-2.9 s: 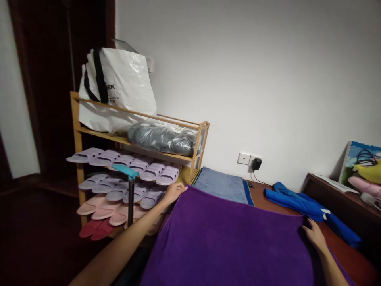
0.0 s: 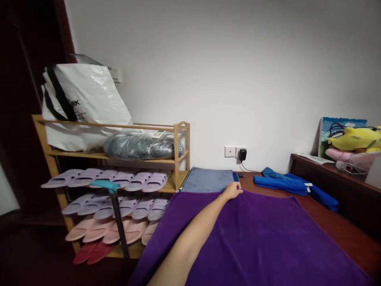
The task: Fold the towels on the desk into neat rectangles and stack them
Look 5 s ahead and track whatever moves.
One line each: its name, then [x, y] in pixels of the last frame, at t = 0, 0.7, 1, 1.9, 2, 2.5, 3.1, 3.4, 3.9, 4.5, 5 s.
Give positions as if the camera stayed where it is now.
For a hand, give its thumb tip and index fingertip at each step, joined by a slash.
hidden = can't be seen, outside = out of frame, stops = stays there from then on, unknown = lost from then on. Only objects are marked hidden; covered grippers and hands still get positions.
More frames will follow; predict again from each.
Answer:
purple towel: [244, 238] [274, 247] [252, 226] [217, 179] [218, 175] [216, 193] [211, 196] [207, 211] [205, 278] [213, 249] [208, 240]
left hand: [244, 190]/[241, 189] [223, 147]/[217, 146] [201, 127]/[193, 128] [164, 120]/[159, 121] [164, 123]/[159, 122] [157, 139]/[154, 135] [153, 140]/[146, 142] [134, 141]/[126, 142] [160, 177]/[158, 180] [178, 192]/[179, 191] [194, 198]/[196, 189]

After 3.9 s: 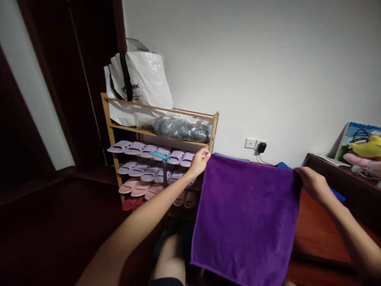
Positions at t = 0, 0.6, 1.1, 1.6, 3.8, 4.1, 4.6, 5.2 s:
purple towel: [247, 218] [238, 211] [233, 205] [237, 217] [257, 187] [246, 200] [238, 197] [235, 202]
left hand: [211, 154]/[210, 156] [212, 168]/[212, 168] [223, 175]/[223, 169] [224, 183]/[223, 177] [214, 131]/[210, 134] [217, 153]/[216, 154] [216, 162]/[216, 162] [228, 174]/[227, 169]
right hand: [296, 173]/[294, 173] [268, 183]/[271, 183] [248, 182]/[248, 177] [250, 191]/[249, 184] unknown

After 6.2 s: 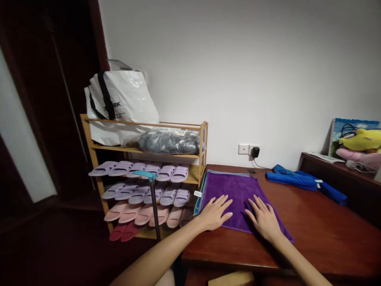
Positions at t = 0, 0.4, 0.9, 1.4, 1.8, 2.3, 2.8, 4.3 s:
purple towel: [238, 202] [234, 189] [232, 181] stops
stack of folded grey-blue and teal towels: [226, 173] [226, 168] [224, 164] stops
left hand: [231, 214]/[233, 201] [228, 205]/[229, 194] unknown
right hand: [247, 211]/[249, 198] [247, 202]/[247, 193] [247, 188]/[249, 183] [263, 187]/[269, 191] [254, 186]/[261, 190] [256, 185]/[258, 186] [254, 187]/[256, 190] [272, 181]/[273, 183]

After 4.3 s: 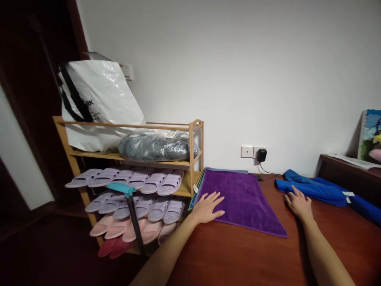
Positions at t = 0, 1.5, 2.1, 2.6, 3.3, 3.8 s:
rolled blue towel with white tag: [314, 191] [315, 194] [333, 258] outside outside outside
left hand: [224, 214]/[226, 198] [219, 206]/[221, 200] [221, 208]/[222, 203] outside [199, 235]/[213, 230] outside/[226, 247]
right hand: [286, 196]/[287, 197] [286, 197]/[287, 196] outside/[320, 279] outside outside outside

